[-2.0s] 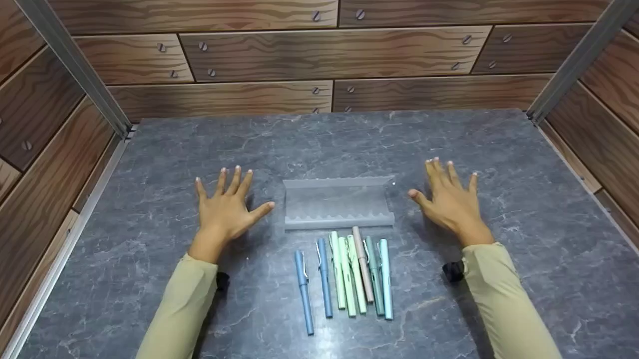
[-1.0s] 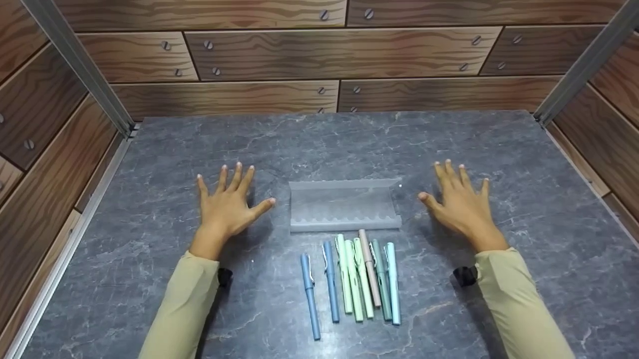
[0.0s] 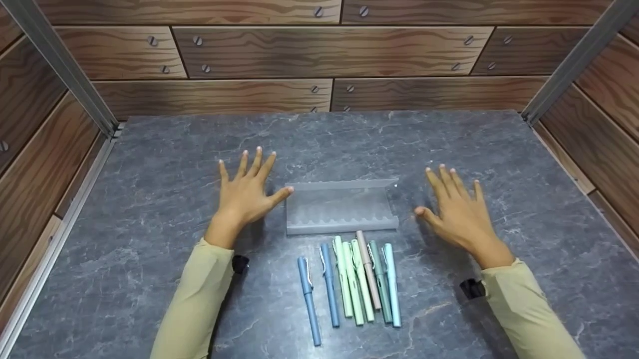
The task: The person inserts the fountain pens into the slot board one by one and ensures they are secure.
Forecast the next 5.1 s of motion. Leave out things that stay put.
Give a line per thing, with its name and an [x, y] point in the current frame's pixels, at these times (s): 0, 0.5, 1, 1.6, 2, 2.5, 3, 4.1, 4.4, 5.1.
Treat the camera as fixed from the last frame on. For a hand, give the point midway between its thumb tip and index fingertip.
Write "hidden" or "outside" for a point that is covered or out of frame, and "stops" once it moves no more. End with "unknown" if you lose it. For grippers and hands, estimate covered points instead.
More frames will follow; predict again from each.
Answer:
light blue fountain pen: [392, 285] [392, 285] [392, 285] [392, 285] [392, 285] [392, 285] [392, 284] [401, 283] [402, 280] [408, 247]
left hand: [294, 176] [301, 175] [306, 185] [308, 188] [306, 189] [302, 190] stops

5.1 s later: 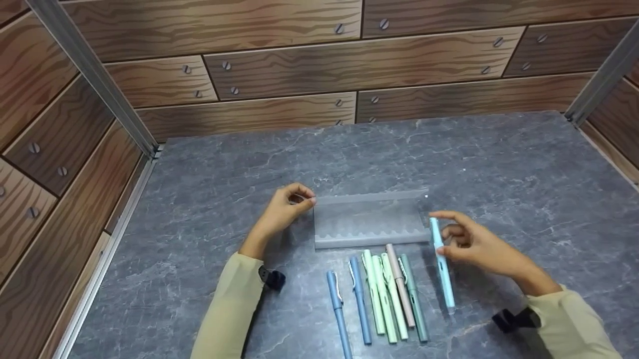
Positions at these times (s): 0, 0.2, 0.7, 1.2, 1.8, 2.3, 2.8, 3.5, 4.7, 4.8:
light blue fountain pen: [442, 262] [441, 253] [440, 238] [439, 223] [435, 203] [427, 193] [424, 191] [422, 192] [420, 199] [420, 199]
right hand: [438, 237] [438, 228] [439, 214] [441, 200] [438, 183] [434, 174] [430, 171] [428, 172] [425, 183] [424, 183]

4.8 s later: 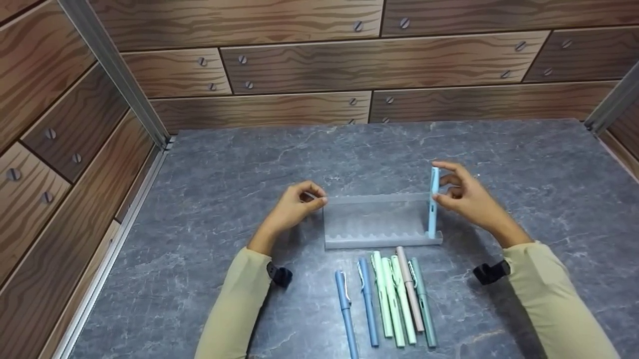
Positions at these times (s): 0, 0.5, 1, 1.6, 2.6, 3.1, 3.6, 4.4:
right hand: [438, 186] [437, 188] [438, 189] [437, 189] [442, 186] [447, 189] [434, 212] [422, 243]

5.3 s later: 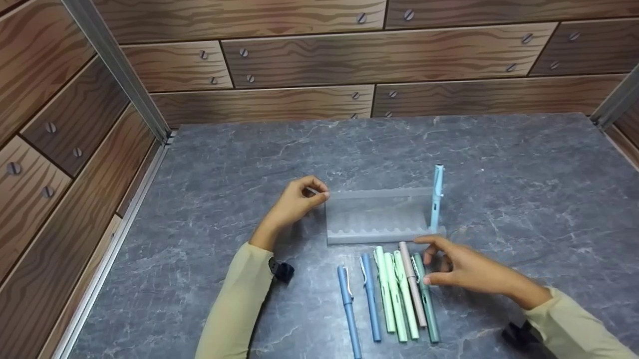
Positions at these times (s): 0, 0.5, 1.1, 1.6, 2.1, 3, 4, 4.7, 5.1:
dark green fountain pen: [426, 297] [426, 297] [427, 297] [428, 299] [432, 298] [433, 297] [440, 273] [445, 246] [444, 228]
right hand: [424, 263] [420, 268] [418, 270] [421, 273] [424, 273] [425, 271] [439, 245] [448, 220] [450, 206]

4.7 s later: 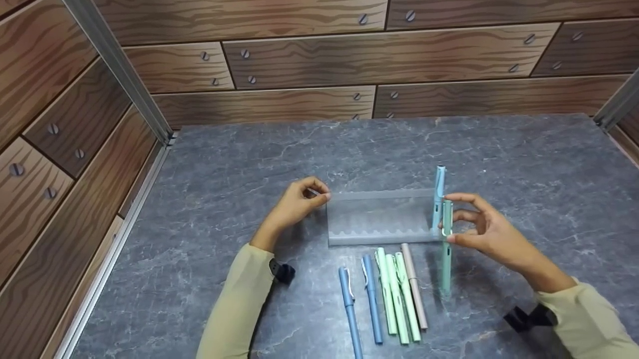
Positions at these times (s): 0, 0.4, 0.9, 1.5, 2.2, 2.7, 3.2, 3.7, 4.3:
dark green fountain pen: [447, 247] [446, 229] [446, 216] [442, 204] [434, 199] [432, 199] [430, 203] stops
right hand: [450, 221] [452, 208] [452, 197] [449, 188] [441, 183] [438, 185] [437, 192] stops

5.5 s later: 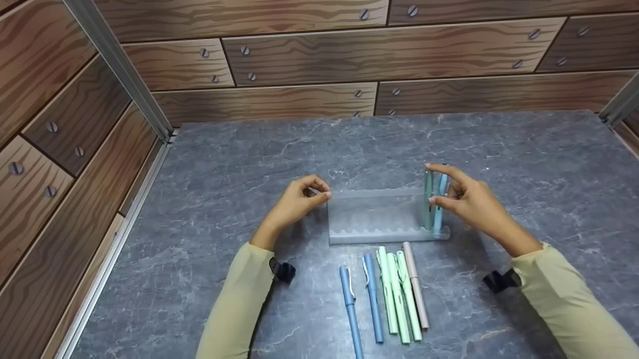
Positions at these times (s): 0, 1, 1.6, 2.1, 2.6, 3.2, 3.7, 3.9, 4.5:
right hand: [433, 189] [437, 184] [437, 189] [434, 202] [426, 220] [416, 243] [414, 259] stops

